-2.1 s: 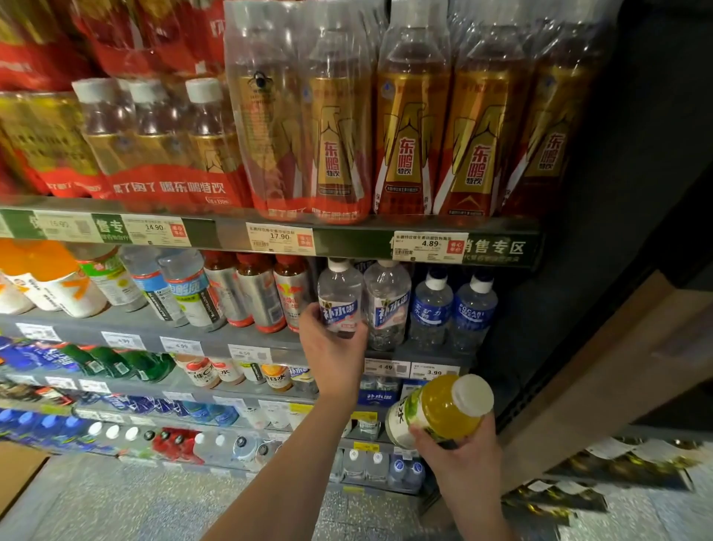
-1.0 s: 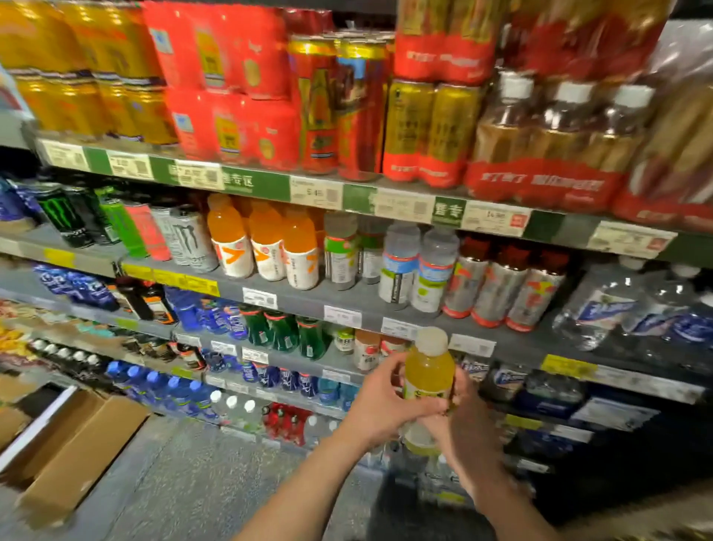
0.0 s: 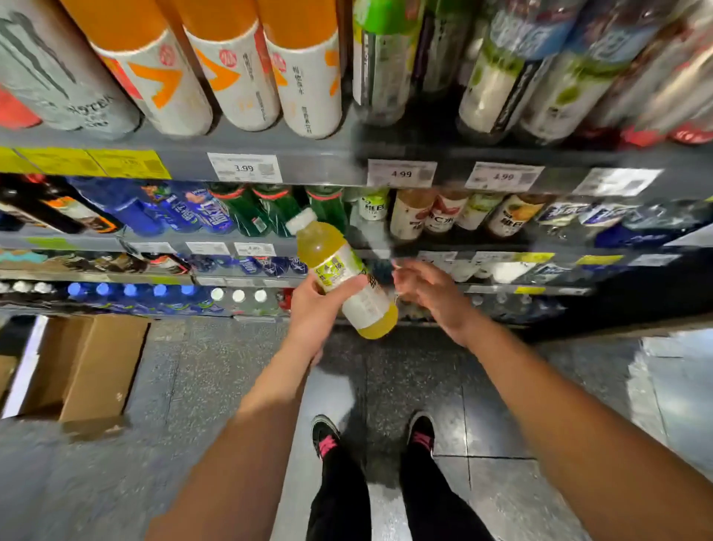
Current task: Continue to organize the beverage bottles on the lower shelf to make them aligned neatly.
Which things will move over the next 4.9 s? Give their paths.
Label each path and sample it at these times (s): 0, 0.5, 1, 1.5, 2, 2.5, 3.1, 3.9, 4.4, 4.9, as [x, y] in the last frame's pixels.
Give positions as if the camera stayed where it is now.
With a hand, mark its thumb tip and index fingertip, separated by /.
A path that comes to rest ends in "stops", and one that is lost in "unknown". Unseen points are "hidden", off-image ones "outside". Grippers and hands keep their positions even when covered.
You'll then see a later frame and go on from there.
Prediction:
yellow drink bottle with white cap: [343, 274] [318, 267] [314, 260] [309, 266] [331, 264] [348, 261] [363, 251] [398, 206] [391, 198] [389, 202]
yellow drink bottle with lime label: [373, 209] [373, 198] [376, 191] [371, 194] [360, 206] stops
peach-colored bottle with cherry label: [411, 214] [411, 214] [411, 214] [411, 214] [411, 214] [413, 198] [426, 209] [443, 210] [439, 207] [444, 215]
left hand: [363, 283]/[350, 274] [340, 281]/[326, 273] [337, 276]/[323, 264] [331, 280]/[317, 270] [354, 280]/[338, 268] [372, 278]/[352, 265] [382, 269]/[358, 254] [418, 215]/[384, 199] [410, 206]/[373, 196] [412, 211]/[370, 207]
right hand: [393, 284]/[392, 269] [361, 222]/[377, 211] [358, 209]/[396, 197] [355, 214]/[388, 203] [379, 223]/[398, 212] [391, 203]/[432, 196] [404, 219]/[434, 204] [418, 217]/[453, 202] [406, 224]/[447, 207] [483, 221]/[507, 215]

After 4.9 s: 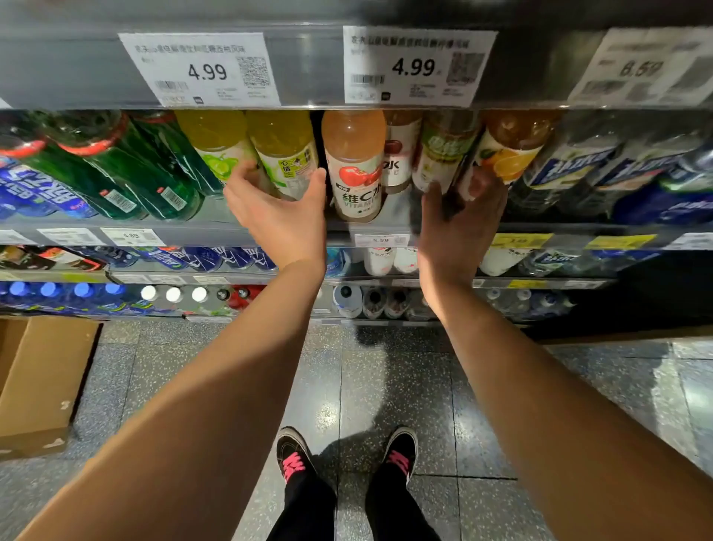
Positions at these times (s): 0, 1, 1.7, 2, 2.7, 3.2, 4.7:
clear bottle with green and red label: [443, 151] [438, 146] [452, 262] [417, 330] hidden hidden outside
left hand: [322, 169]/[262, 167] [361, 191]/[345, 194] [419, 231]/[389, 232] [440, 299]/[372, 266] unknown
right hand: [434, 182]/[475, 173] [410, 153]/[478, 133] [415, 299]/[450, 269] [368, 383]/[408, 312] outside unknown

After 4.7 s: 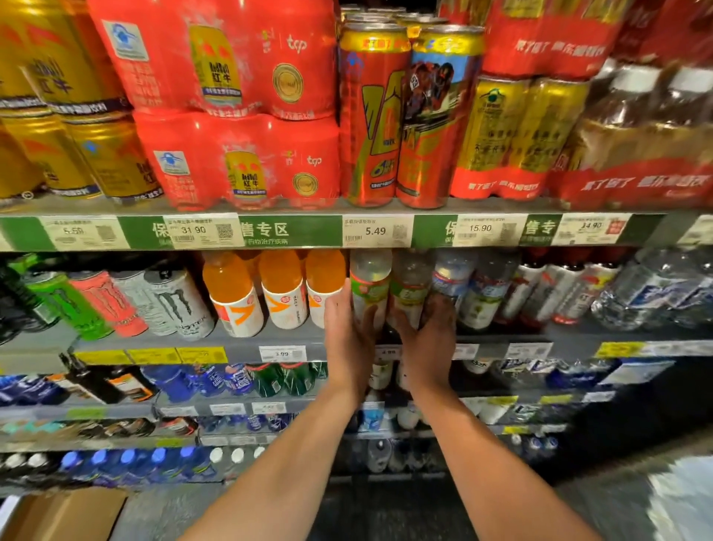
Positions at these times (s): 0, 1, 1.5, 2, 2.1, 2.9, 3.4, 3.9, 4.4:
peach-colored bottle with cherry label: [420, 372] [420, 372] [413, 361] [406, 360] stops
left hand: [374, 309]/[359, 275] [447, 392]/[428, 385] [428, 371]/[401, 363] [420, 371]/[395, 364] [419, 371]/[393, 365] [415, 375]/[393, 370] [478, 378]/[466, 371] [493, 367]/[469, 358] [468, 385]/[457, 374]
right hand: [395, 309]/[425, 298] [470, 382]/[482, 380] [426, 369]/[439, 355] [414, 363]/[435, 345] [413, 363]/[435, 344] [422, 383]/[436, 358] [490, 382]/[491, 374] [508, 385]/[507, 381] [460, 376]/[469, 360]

